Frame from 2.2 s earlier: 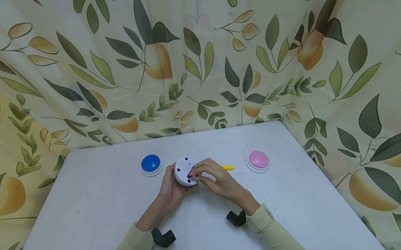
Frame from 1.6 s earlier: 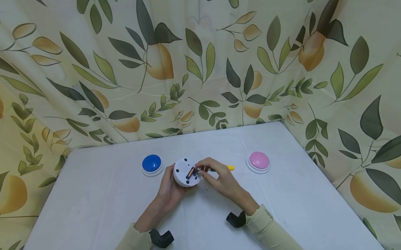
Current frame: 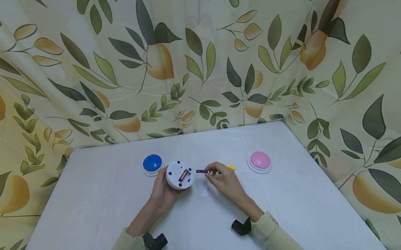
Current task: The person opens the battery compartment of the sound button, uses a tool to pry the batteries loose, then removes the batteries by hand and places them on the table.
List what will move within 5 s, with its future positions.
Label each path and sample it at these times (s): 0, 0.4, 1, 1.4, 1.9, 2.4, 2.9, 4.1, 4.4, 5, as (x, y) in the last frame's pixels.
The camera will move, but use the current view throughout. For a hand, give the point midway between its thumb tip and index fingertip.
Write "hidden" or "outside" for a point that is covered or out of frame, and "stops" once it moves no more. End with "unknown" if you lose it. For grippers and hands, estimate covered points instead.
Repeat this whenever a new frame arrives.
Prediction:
green sound button: (180, 175) (179, 175) (180, 176) (180, 176) (181, 176) (181, 176) (183, 175) (187, 179) stops
purple and orange battery: (202, 172) (203, 177) (204, 179) stops
purple and orange battery: (183, 176) (182, 175) (183, 176) (183, 176) (184, 177) (184, 177) (187, 175) (193, 179) (193, 180) (197, 178)
left hand: (178, 164) (178, 164) (178, 165) (179, 165) (179, 165) (180, 165) (182, 164) (188, 165) (188, 165) (184, 165)
right hand: (212, 173) (213, 178) (215, 181) (216, 181) (215, 181) (215, 177) (211, 172) (202, 179) (203, 180) (207, 178)

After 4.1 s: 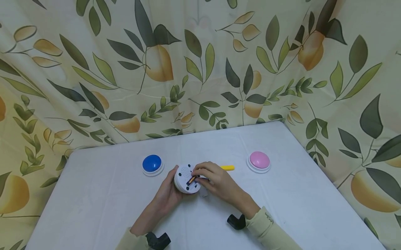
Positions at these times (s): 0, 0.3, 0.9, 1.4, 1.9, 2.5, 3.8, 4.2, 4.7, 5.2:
purple and orange battery: (192, 179) (192, 180) (196, 178) (204, 172) (209, 173) (210, 177) hidden hidden hidden hidden
left hand: (187, 165) (187, 165) (183, 165) (183, 163) (184, 163) (183, 163) (192, 171) (198, 179) (196, 183) (196, 176)
right hand: (201, 179) (202, 179) (206, 178) (214, 174) (219, 174) (220, 177) (212, 171) (203, 173) (201, 182) (201, 175)

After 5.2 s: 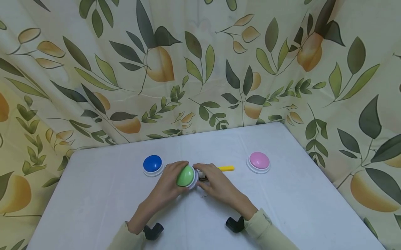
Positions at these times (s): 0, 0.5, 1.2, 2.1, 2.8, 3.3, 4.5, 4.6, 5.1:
green sound button: (187, 177) (191, 159) (195, 155) (198, 156) (195, 155) stops
left hand: (196, 176) (197, 159) (201, 155) (205, 154) (233, 156) (251, 159) (261, 163) (260, 162) (258, 160)
right hand: (201, 175) (206, 159) (209, 155) (216, 156) (241, 159) (259, 158) (269, 162) (268, 162) (265, 161)

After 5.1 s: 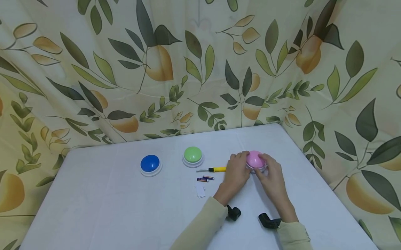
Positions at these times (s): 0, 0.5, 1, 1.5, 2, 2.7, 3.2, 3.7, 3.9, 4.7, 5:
pink sound button: (256, 161) (245, 156) (235, 155) (223, 151) (208, 152) (197, 160) (195, 172) (194, 174) (194, 174) (192, 171) (190, 171)
white battery cover: hidden hidden hidden hidden hidden (201, 165) (199, 178) (199, 179) (198, 179) (197, 176) (195, 176)
left hand: (256, 160) (245, 153) (236, 149) (225, 146) (210, 146) (196, 153) (195, 162) (195, 164) (195, 164) (193, 163) (192, 162)
right hand: (263, 162) (256, 159) (244, 158) (233, 155) (217, 156) (206, 167) (204, 178) stops

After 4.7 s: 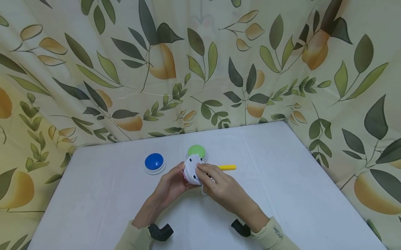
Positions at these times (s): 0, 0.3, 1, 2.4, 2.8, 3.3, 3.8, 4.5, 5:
pink sound button: (195, 169) (194, 170) (193, 170) (202, 175) (203, 175) (196, 171) (190, 170) (187, 169) (185, 167)
white battery cover: (200, 174) (199, 174) (198, 175) (207, 177) (217, 206) (217, 206) (217, 206) (218, 206) (227, 195)
left hand: (196, 161) (195, 161) (196, 161) (204, 166) (205, 166) (196, 162) (190, 161) (187, 160) (184, 159)
right hand: (206, 177) (205, 176) (205, 177) (214, 168) (214, 171) (220, 176) (224, 197) (229, 205) (238, 195)

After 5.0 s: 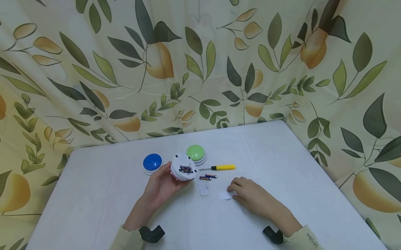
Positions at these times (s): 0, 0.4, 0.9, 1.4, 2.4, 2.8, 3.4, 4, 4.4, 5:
white battery cover: (226, 195) (235, 187) (247, 185) (246, 187) hidden hidden hidden hidden hidden hidden
right hand: (238, 195) (246, 186) (254, 184) (243, 176) (226, 169) (231, 166) (229, 161) (224, 165) stops

